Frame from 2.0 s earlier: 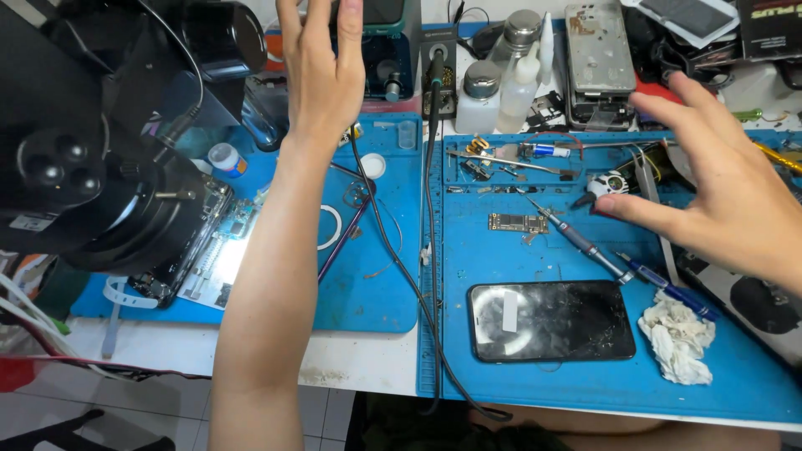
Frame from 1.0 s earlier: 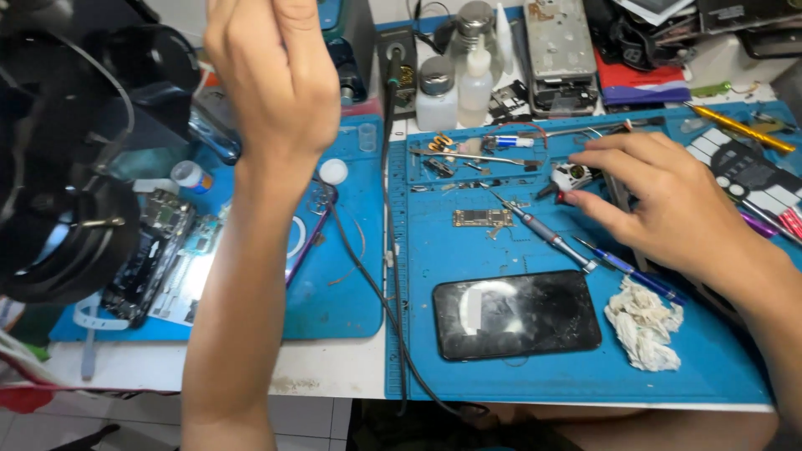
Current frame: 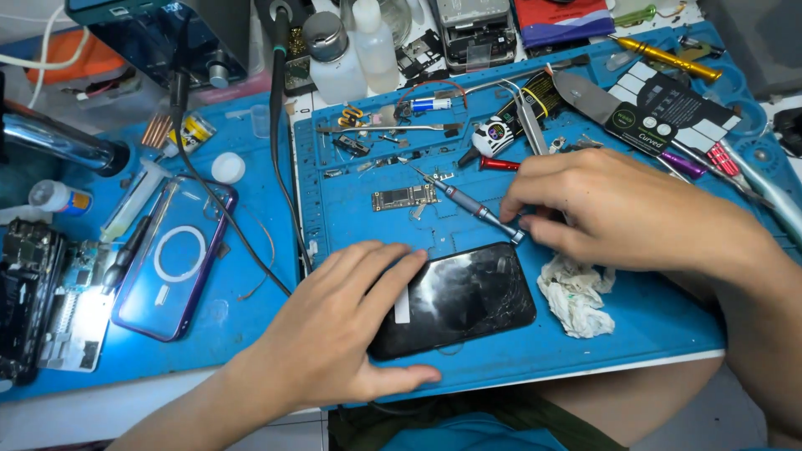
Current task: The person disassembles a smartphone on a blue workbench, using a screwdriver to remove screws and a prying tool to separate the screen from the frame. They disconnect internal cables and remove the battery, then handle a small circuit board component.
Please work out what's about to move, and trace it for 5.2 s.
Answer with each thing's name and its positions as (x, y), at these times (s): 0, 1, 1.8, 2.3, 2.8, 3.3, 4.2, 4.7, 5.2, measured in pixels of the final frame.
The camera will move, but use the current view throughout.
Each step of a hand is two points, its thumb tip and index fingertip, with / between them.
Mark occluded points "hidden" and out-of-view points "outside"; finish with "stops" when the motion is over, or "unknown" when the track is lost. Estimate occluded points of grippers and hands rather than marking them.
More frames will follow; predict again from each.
black smartphone with cracked screen and white sticker: (454, 298) (452, 311) (454, 297) (447, 293) (445, 292) (432, 291) (434, 279) (443, 290) (455, 296)
left hand: (441, 380)/(423, 255) (400, 359)/(402, 251) (390, 350)/(414, 231) (387, 345)/(405, 229) (373, 339)/(388, 221) (351, 267)/(363, 198) (354, 253)/(375, 217) (362, 318)/(382, 263) (375, 351)/(407, 231)
right hand: (529, 227)/(508, 223) (480, 349)/(440, 261) (489, 348)/(456, 247) (490, 347)/(449, 240) (498, 342)/(445, 234) (491, 241)/(443, 208) (504, 161)/(486, 168) (515, 322)/(497, 286) (527, 359)/(493, 289)

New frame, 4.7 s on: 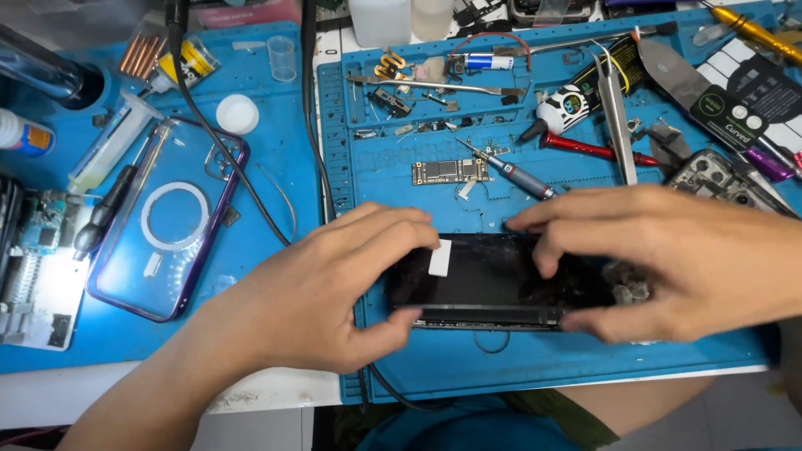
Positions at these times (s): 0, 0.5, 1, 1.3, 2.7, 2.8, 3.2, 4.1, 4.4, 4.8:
left hand: (412, 313)/(437, 250) (411, 346)/(465, 213) (421, 336)/(475, 210) (430, 335)/(480, 205) (427, 340)/(465, 236) (430, 344)/(465, 238) (430, 339)/(459, 234) (428, 343)/(449, 222) (420, 338)/(444, 233) (423, 349)/(453, 220)
right hand: (574, 324)/(556, 283) (563, 357)/(535, 281) (555, 355)/(531, 275) (557, 355)/(525, 262) (521, 405)/(447, 293) (526, 406)/(443, 291) (507, 421)/(439, 322) (496, 378)/(432, 228) (497, 276)/(465, 190) (520, 193)/(507, 181)

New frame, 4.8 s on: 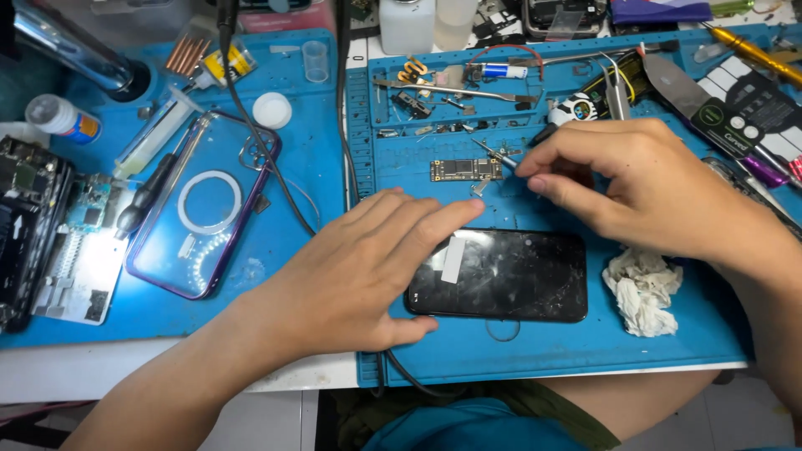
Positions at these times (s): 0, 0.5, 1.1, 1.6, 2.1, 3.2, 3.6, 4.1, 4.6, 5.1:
grey precision screwdriver: (508, 160) (508, 160) (508, 160) (508, 160) (508, 160) (550, 161) (541, 161) (543, 150) (523, 139) (517, 141)
left hand: (439, 336)/(474, 209) (453, 335)/(485, 205) (483, 315)/(490, 212) (370, 201)/(321, 286) (379, 211)/(354, 256) (444, 218)/(449, 207) (448, 226)/(447, 212) (445, 231)/(447, 217) (444, 232)/(446, 219) (445, 238)/(447, 227)
right hand: (534, 189)/(522, 178) (589, 113)/(593, 93) outside outside/(733, 15) (622, 103)/(610, 107) (558, 180)/(537, 140) (554, 178)/(534, 142) (548, 160)/(535, 138) (529, 167)/(529, 142) (521, 170)/(522, 145)

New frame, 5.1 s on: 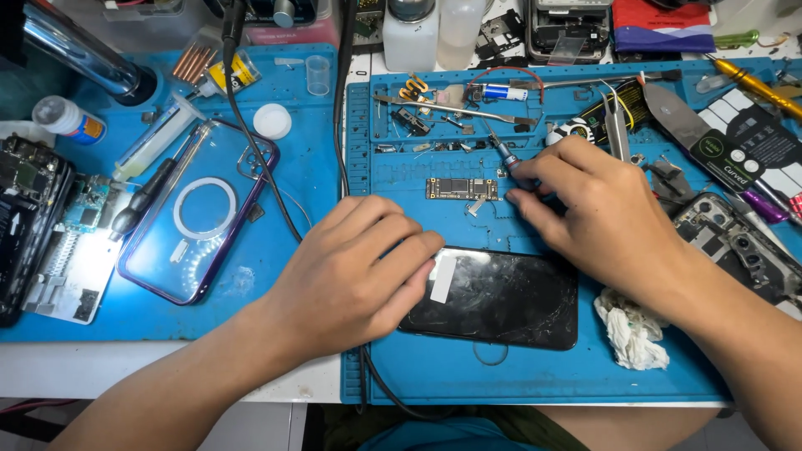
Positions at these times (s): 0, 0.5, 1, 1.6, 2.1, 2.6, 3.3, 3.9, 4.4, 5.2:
grey precision screwdriver: (514, 165) (515, 169) (526, 182) stops
empty phone back housing with charging coil: (739, 251) (739, 251) (739, 251) (739, 251) (751, 270) (726, 269) stops
left hand: (433, 260)/(436, 249) (453, 333)/(462, 271) (439, 344)/(473, 256) (437, 356)/(468, 254) (439, 362)/(463, 249) (445, 289)/(459, 216) (398, 225)/(396, 234) (446, 286)/(432, 250) (452, 289)/(442, 249) (452, 301)/(447, 248)
right hand: (516, 194)/(518, 170) (516, 197)/(522, 171) (590, 140)/(569, 138) (782, 334)/outside (729, 335)/outside (657, 345)/(692, 230) (645, 127)/(624, 104) (688, 157)/(670, 139) (674, 159)/(654, 149) (734, 145)/(738, 96)

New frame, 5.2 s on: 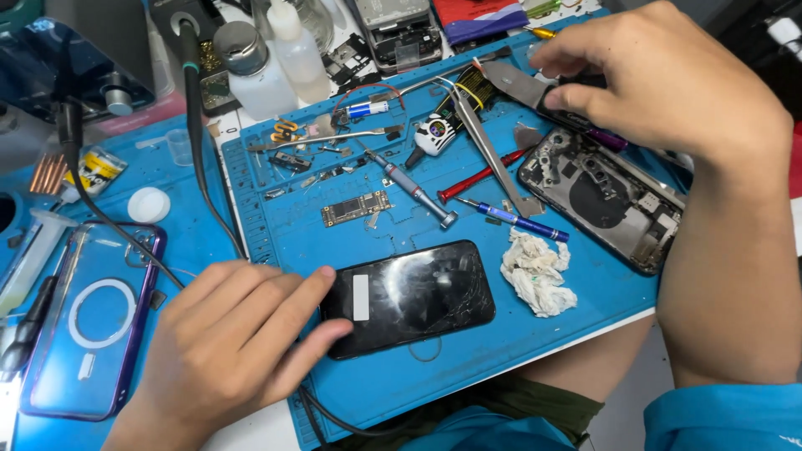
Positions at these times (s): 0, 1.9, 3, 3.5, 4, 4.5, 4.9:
empty phone back housing with charging coil: (601, 198) (629, 191) hidden (492, 193) stops
right hand: (556, 101)/(545, 60) (632, 271)/(706, 194) (434, 245)/(426, 230) (409, 199)/(384, 196) (391, 221)/(393, 210) (372, 256)/(379, 249) (401, 281)/(373, 247)

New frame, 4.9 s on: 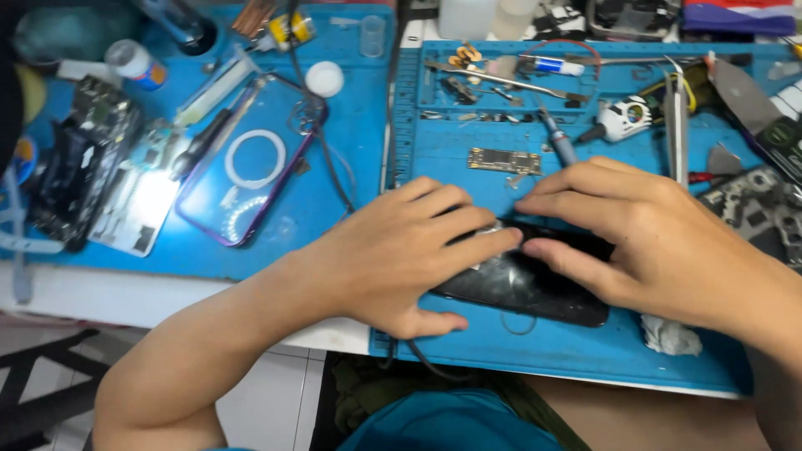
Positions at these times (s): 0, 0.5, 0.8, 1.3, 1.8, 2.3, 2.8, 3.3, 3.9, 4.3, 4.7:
black smartphone with cracked screen and white sticker: (520, 276) (515, 268) (513, 267) (520, 267) (515, 259) (513, 254) (514, 248) stops
left hand: (466, 327)/(511, 237) (462, 310)/(504, 206) (464, 305)/(508, 207) (464, 296)/(503, 204) (468, 244)/(486, 187) (451, 218)/(478, 171) (450, 208)/(470, 134) (440, 203)/(467, 137) (438, 193)/(469, 138) (434, 195)/(468, 142) (435, 192)/(460, 166)
right hand: (536, 252)/(517, 207) (529, 330)/(514, 214) (532, 324)/(513, 212) (544, 318)/(511, 206) (551, 252)/(506, 203) (567, 217)/(518, 199) (568, 215)/(531, 184) (563, 215)/(534, 185) (560, 205)/(542, 174) (556, 198)/(543, 177) (558, 203)/(544, 180)

